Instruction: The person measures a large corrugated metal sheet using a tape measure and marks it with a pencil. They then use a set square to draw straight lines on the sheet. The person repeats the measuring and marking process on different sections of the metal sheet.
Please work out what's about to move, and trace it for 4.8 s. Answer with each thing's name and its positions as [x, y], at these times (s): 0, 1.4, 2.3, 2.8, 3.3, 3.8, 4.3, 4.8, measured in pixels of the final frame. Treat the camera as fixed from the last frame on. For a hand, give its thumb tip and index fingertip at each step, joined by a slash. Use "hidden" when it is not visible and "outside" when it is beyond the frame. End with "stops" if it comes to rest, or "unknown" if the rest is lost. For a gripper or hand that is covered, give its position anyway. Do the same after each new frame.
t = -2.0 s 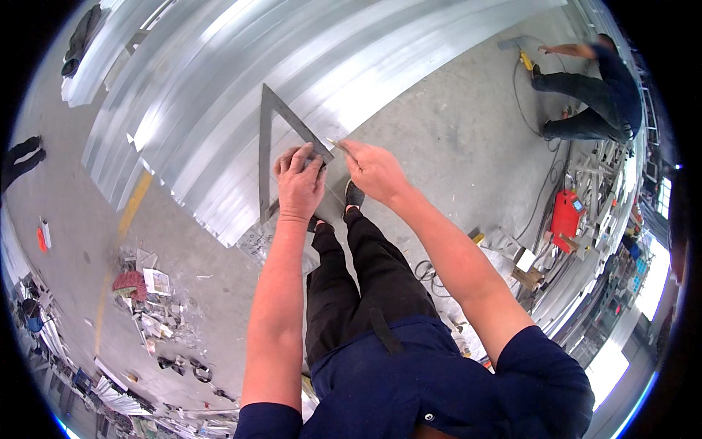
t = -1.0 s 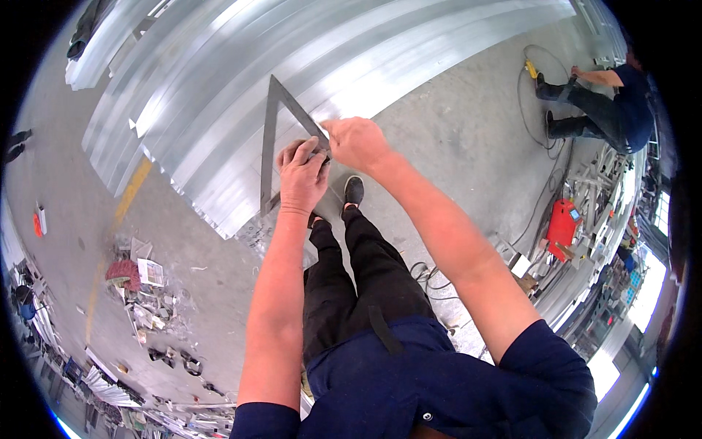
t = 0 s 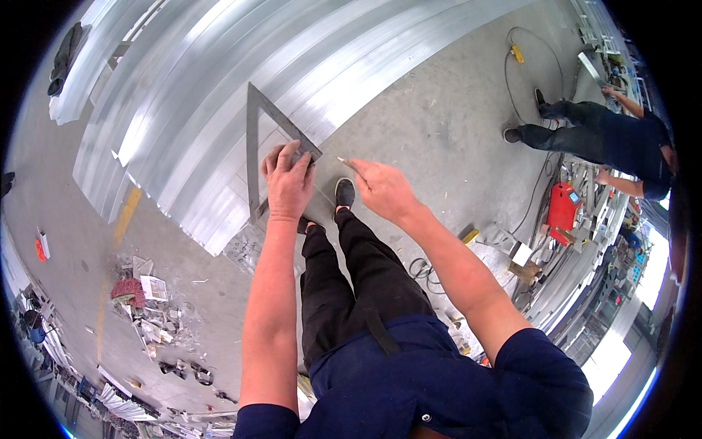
metal triangular set square: [274, 146] [280, 146] [460, 260] [519, 107] [529, 25] [531, 0] outside outside
pencil: [349, 165] [349, 161] [454, 271] [498, 203] [534, 184] [556, 126] [577, 51] [557, 9]
left hand: [311, 170]/[309, 158] [315, 170]/[314, 158] [454, 239]/[449, 232] [522, 144]/[520, 132] [536, 50]/[537, 44] [539, 20]/[539, 16] [539, 4]/[538, 0] [542, 6]/[540, 1]
right hand: [359, 175]/[350, 161] [356, 171]/[351, 164] [453, 275]/[450, 268] [501, 208]/[496, 205] [536, 185]/[532, 186] [560, 129]/[554, 130] [581, 53]/[576, 53] [563, 14]/[559, 11]

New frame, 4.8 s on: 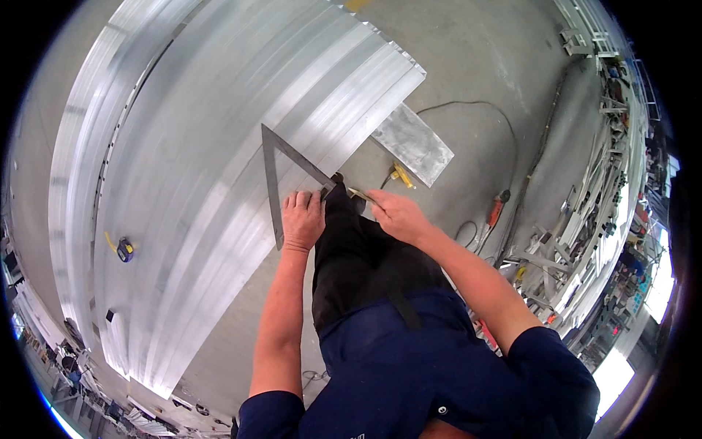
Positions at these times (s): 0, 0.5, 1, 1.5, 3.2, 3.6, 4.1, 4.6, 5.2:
metal triangular set square: [293, 181] [294, 180] [294, 180] [294, 180] [301, 171] [302, 171] [333, 135] [335, 132] [335, 130]
pencil: [361, 194] [348, 175] [341, 174] [336, 168] [347, 163] [349, 173] [414, 187] [412, 164] [370, 120]
left hand: [324, 204]/[318, 193] [325, 204]/[321, 194] [325, 204]/[321, 194] [325, 203]/[321, 191] [332, 194]/[331, 181] [332, 193]/[332, 181] [361, 160]/[359, 148] [365, 157]/[364, 144] [364, 156]/[366, 142]
right hand: [374, 206]/[370, 194] [356, 182]/[352, 172] [348, 180]/[345, 171] [343, 175]/[339, 164] [354, 171]/[349, 162] [361, 182]/[363, 180] [420, 194]/[413, 186] [418, 167]/[411, 158] [377, 125]/[370, 117]

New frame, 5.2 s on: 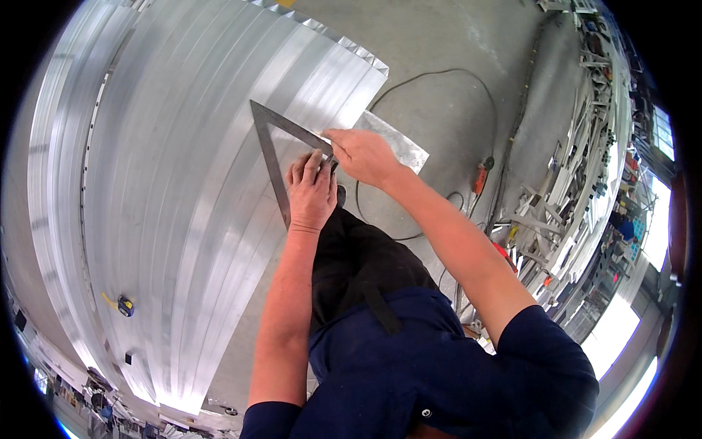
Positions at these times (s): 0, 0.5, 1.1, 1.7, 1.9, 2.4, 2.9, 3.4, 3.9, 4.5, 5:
metal triangular set square: [294, 155] [296, 152] [310, 139] [304, 134] [302, 134] [307, 148] [409, 223] [415, 191] [386, 198] [368, 238] [368, 238]
pencil: [329, 139] [374, 168] [374, 148] [327, 125] [322, 120] [446, 248] [436, 235] hidden hidden hidden [375, 291]
left hand: [330, 177]/[329, 162] [331, 177]/[328, 165] [338, 167]/[335, 153] [337, 166]/[336, 153] [337, 167]/[336, 153] [335, 167]/[330, 159] [371, 224]/[376, 217] [381, 192]/[383, 184] [257, 344]/[257, 344] [249, 334]/[247, 331] [193, 314]/[186, 311]
right hand: [338, 145]/[329, 135] [385, 170]/[377, 166] [384, 156]/[374, 147] [337, 130]/[329, 124] [336, 129]/[326, 122] [449, 250]/[444, 243] [439, 246]/[437, 236] [452, 289]/[451, 282] [402, 186]/[406, 188] [385, 234]/[388, 228] [378, 302]/[375, 284]

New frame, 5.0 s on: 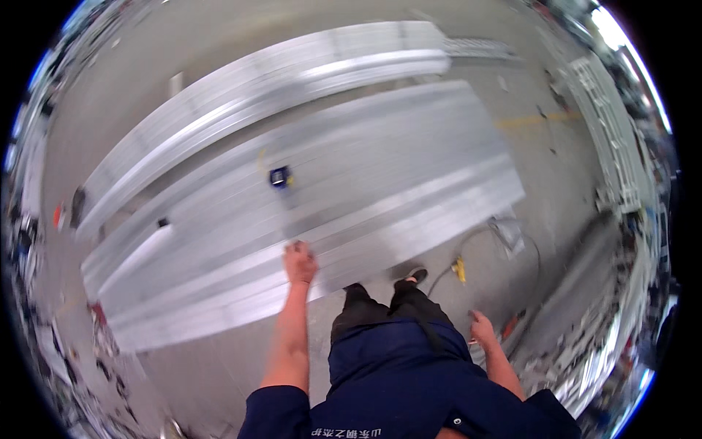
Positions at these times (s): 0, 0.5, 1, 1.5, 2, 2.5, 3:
pencil: [472, 315] [459, 387] [476, 311] [450, 226] [413, 258] [408, 309] [392, 312]
blue and yellow tape measure: [280, 177] [277, 188] [331, 212] [352, 216] stops
short square aluminum tube: [129, 259] [129, 259] [129, 259] [129, 259] [129, 259] [129, 236] [127, 214]
left hand: [308, 254]/[305, 246] [275, 198]/[268, 178] [335, 237]/[323, 218] [309, 348]/[298, 350] [169, 244]/[170, 256] [157, 220]/[164, 231] [170, 225]/[166, 220]
right hand: [473, 322]/[471, 312] [455, 385]/[457, 386] [470, 307]/[473, 310] [449, 224]/[447, 221] [413, 259]/[414, 253] [404, 311]/[408, 303] [387, 313]/[392, 308]

